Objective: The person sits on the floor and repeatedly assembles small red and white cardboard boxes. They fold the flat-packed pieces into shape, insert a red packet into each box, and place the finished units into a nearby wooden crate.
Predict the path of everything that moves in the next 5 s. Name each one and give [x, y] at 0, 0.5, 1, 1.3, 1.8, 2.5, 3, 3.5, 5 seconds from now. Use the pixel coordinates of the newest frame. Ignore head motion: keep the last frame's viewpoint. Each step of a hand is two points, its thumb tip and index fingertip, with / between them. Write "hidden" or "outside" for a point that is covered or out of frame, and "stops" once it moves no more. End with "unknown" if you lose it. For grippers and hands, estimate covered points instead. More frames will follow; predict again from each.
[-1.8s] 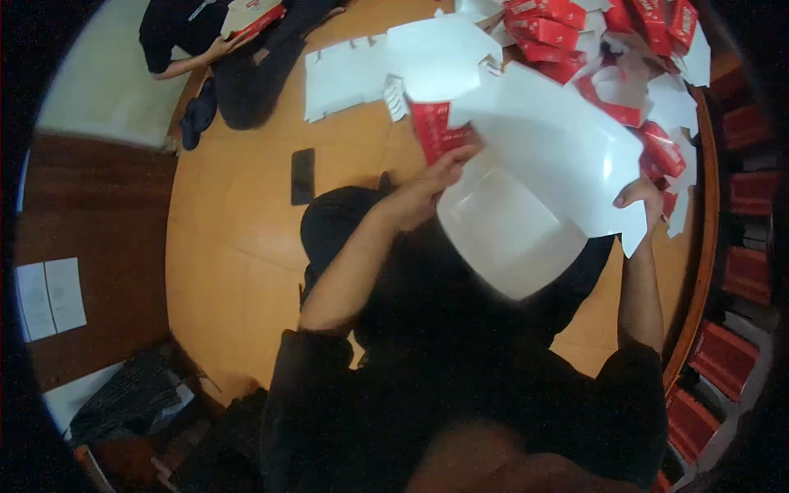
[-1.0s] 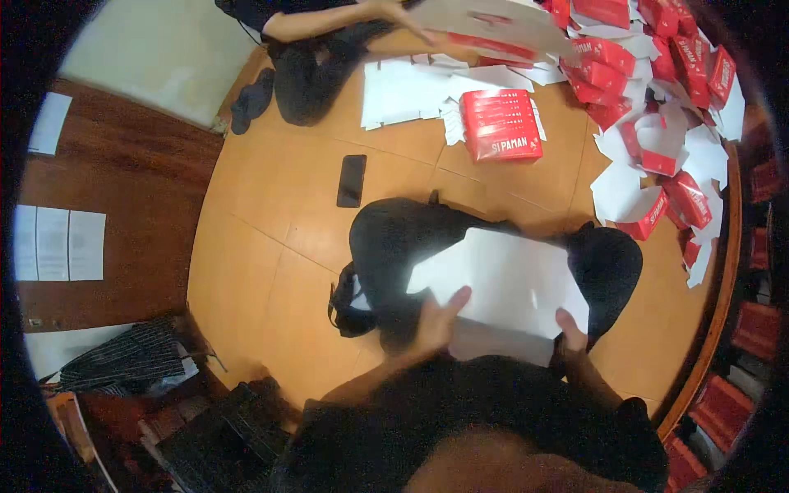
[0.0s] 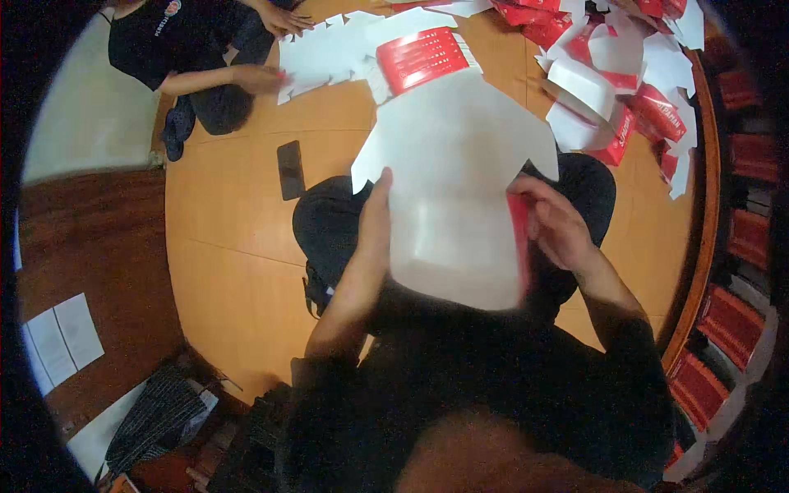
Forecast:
red and white cardboard box: [459, 203] [395, 264] [457, 162] [615, 132] [591, 82] [510, 79] [526, 92] [533, 100] [515, 103]
stack of nested red and white boxes: [422, 58] [422, 58] [422, 58] [431, 56] [447, 96] [468, 148] [457, 142] [452, 134] [462, 142]
left hand: [387, 173]/[414, 173] [343, 202]/[378, 191] [364, 144]/[382, 140] [427, 59]/[407, 33] [435, 100]/[434, 93] [456, 158]/[458, 145] [462, 158]/[460, 153] [467, 164]/[468, 160] [454, 144]/[462, 127]
right hand: [540, 205]/[505, 188] [469, 322]/[450, 282] [511, 192]/[521, 158] [596, 151]/[586, 131] [565, 83]/[553, 74] [536, 91]/[542, 69] [543, 98]/[549, 77] [544, 97]/[555, 77] [463, 117]/[476, 116]

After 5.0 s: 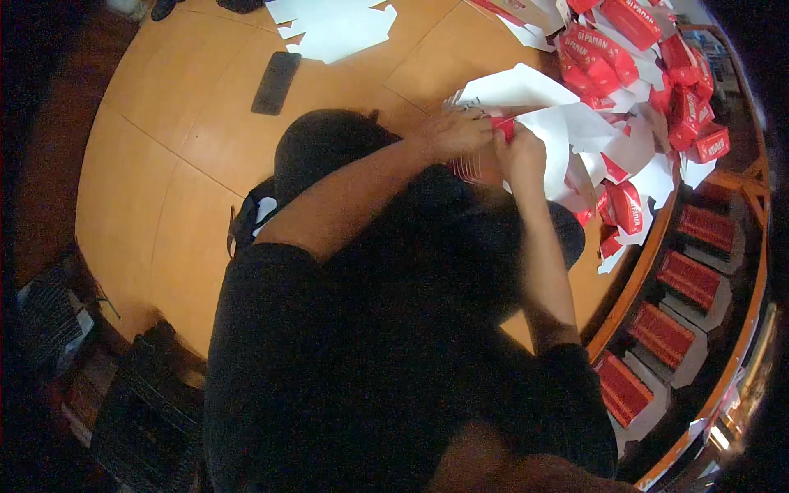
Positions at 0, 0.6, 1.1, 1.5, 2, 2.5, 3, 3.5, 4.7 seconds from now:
red and white cardboard box: [549, 145] [532, 125] [516, 117] [502, 87] [510, 98] [515, 90] [529, 98] hidden hidden
stack of nested red and white boxes: [481, 148] [477, 153] [500, 161] [487, 131] [514, 134] [522, 125] [523, 139] [534, 101] [534, 101]
red and white cardboard box: [579, 185] [579, 185] [579, 185] [579, 185] [598, 163] [628, 235] [429, 213] [553, 133] [445, 265]
left hand: [471, 145]/[486, 135] [465, 145]/[478, 133] [486, 95]/[469, 102] [460, 56]/[453, 61] [477, 106]/[458, 94] [485, 136]/[464, 98] [480, 115]/[477, 85] [487, 96]/[480, 74] [397, 226]/[401, 225]
right hand: [498, 129]/[506, 134] [500, 129]/[504, 142] [553, 143]/[551, 141] [546, 113]/[536, 119] [584, 169]/[599, 162] [675, 239]/[673, 208] [476, 182]/[475, 167] [543, 192]/[555, 165] [510, 269]/[503, 268]

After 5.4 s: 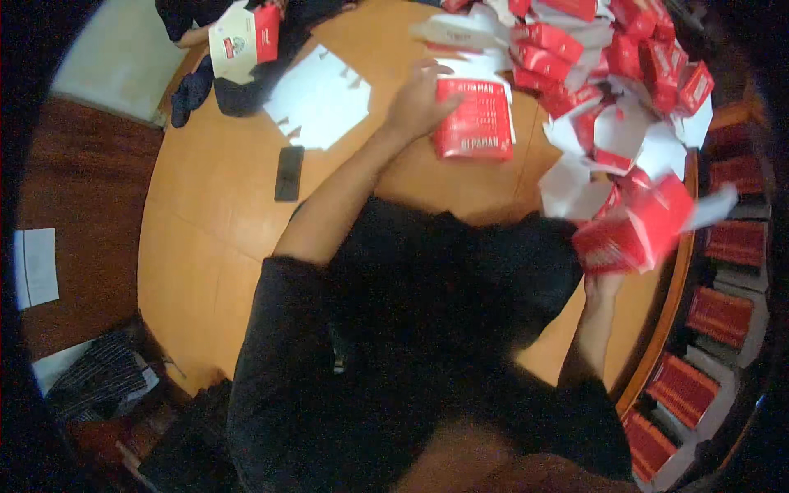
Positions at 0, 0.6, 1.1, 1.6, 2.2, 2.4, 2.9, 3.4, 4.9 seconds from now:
stack of nested red and white boxes: [472, 115] [475, 129] [476, 173] [469, 192] [461, 190] [457, 185] [456, 176] [463, 190] [490, 198]
red and white cardboard box: [637, 226] [630, 247] [531, 116] [521, 140] [530, 155] [521, 156] [511, 157] [515, 155] [507, 160]
left hand: [462, 99]/[446, 72] [471, 118]/[472, 109] [495, 207]/[495, 200] [456, 202]/[461, 194] [466, 204]/[463, 197] [466, 206]/[462, 198] [461, 206]/[458, 202] [456, 207]/[463, 197] [463, 177]/[457, 170]
right hand: [606, 240]/[610, 227] [600, 242]/[597, 231] [549, 159]/[557, 150] [544, 159]/[554, 141] [550, 165]/[560, 152] [548, 159]/[559, 150] [477, 207]/[485, 207] [464, 157]/[472, 166] [550, 157]/[554, 163]

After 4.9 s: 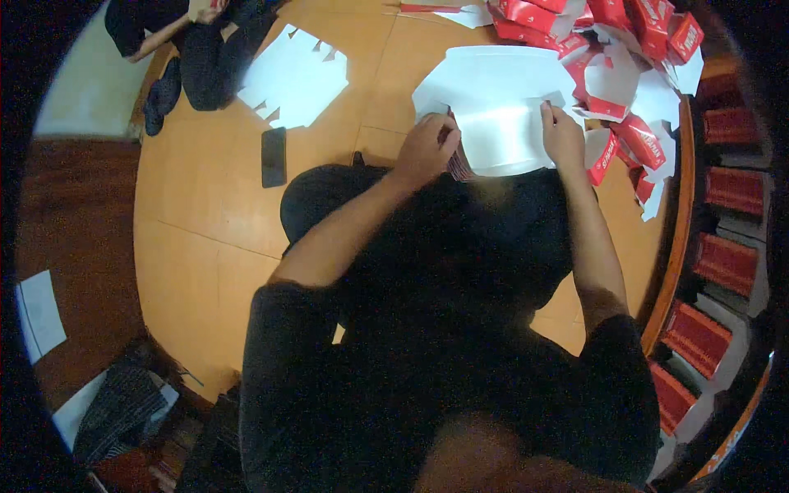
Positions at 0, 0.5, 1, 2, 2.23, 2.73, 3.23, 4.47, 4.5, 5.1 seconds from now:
stack of nested red and white boxes: [487, 154] [489, 146] [481, 145] [483, 134] [463, 129] [454, 127] [452, 132] [468, 143] [463, 143] [468, 128]
red and white cardboard box: [499, 113] [490, 116] [482, 100] [486, 113] [463, 95] hidden hidden hidden hidden hidden
red and white cardboard box: [598, 154] [598, 154] [598, 154] [560, 121] [525, 87] [520, 99] [505, 101] [471, 106] [466, 106] [434, 109]
left hand: [456, 135]/[449, 129] [455, 127]/[436, 127] [441, 106]/[432, 108] [464, 167]/[462, 160] [465, 164]/[465, 157] [465, 165]/[464, 157] [460, 165]/[461, 159] [409, 123]/[410, 117] [404, 118]/[406, 113] [486, 117]/[463, 118]
right hand: [545, 106]/[548, 112] [536, 118]/[539, 128] [545, 104]/[543, 106] [552, 142]/[549, 124] [490, 122]/[506, 116] [473, 134]/[490, 130] [471, 132]/[481, 123] [535, 132]/[529, 134] [528, 134]/[523, 137] [485, 142]/[490, 153]

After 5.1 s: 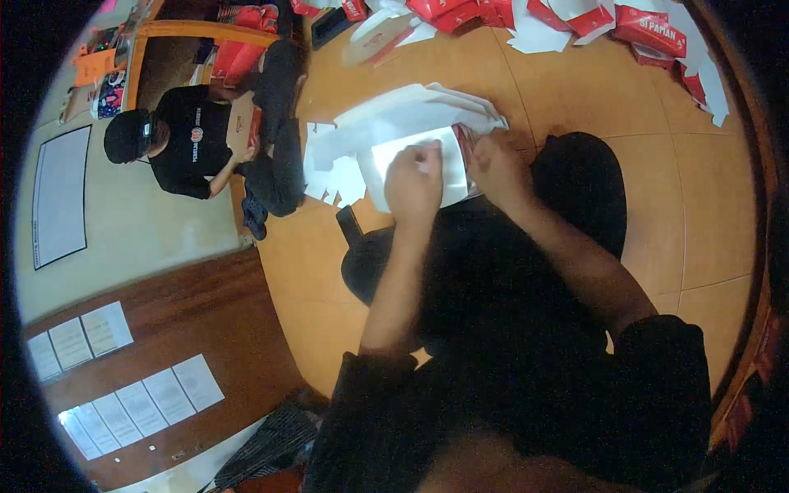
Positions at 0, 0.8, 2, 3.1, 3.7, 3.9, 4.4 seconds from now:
stack of nested red and white boxes: [438, 158] [428, 158] [455, 146] [469, 143] [486, 152] [486, 148] [489, 134]
red and white cardboard box: [413, 154] [414, 148] [442, 117] [466, 110] [473, 103] [477, 100] [463, 90]
left hand: [436, 144]/[425, 155] [446, 133]/[454, 142] [482, 176]/[486, 152] [481, 176]/[482, 163] [484, 171]/[480, 152] [485, 173]/[483, 154] [444, 125]/[431, 131]
right hand: [467, 156]/[482, 161] [472, 151]/[474, 138] [471, 150]/[480, 142] [474, 163]/[490, 149] [459, 141]/[480, 139] [458, 125]/[478, 123] [514, 77]/[521, 69]

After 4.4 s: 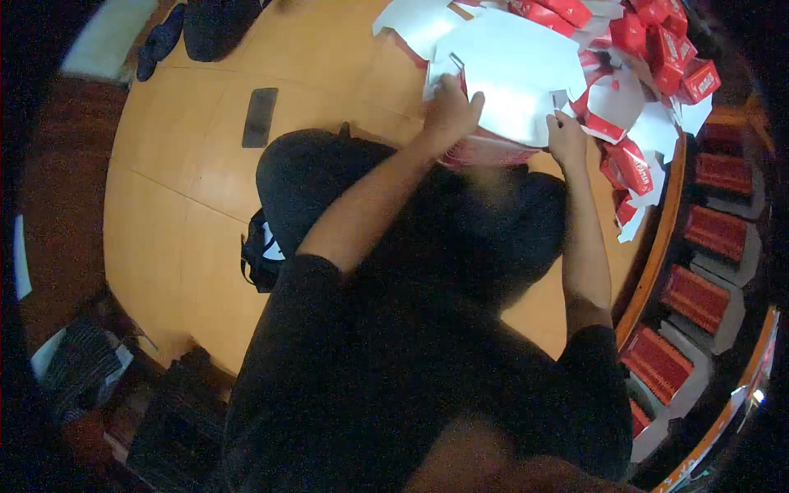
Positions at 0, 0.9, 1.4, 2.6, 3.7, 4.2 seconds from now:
stack of nested red and white boxes: [496, 129] [485, 109] [469, 115] [449, 123] [437, 122] [439, 126]
red and white cardboard box: [512, 86] [490, 97] [493, 109] hidden hidden hidden
red and white cardboard box: [413, 27] [413, 27] [438, 35] [499, 75] [488, 93] [492, 95]
left hand: [480, 95]/[454, 87] [448, 133]/[442, 100] [467, 161]/[467, 149] [450, 145]/[449, 138] [453, 151]/[452, 142] [454, 154]/[450, 148]
right hand: [550, 115]/[553, 112] outside/[527, 6] [459, 57]/[454, 54] [521, 146]/[515, 135] [494, 151]/[491, 139] [465, 150]/[480, 152]

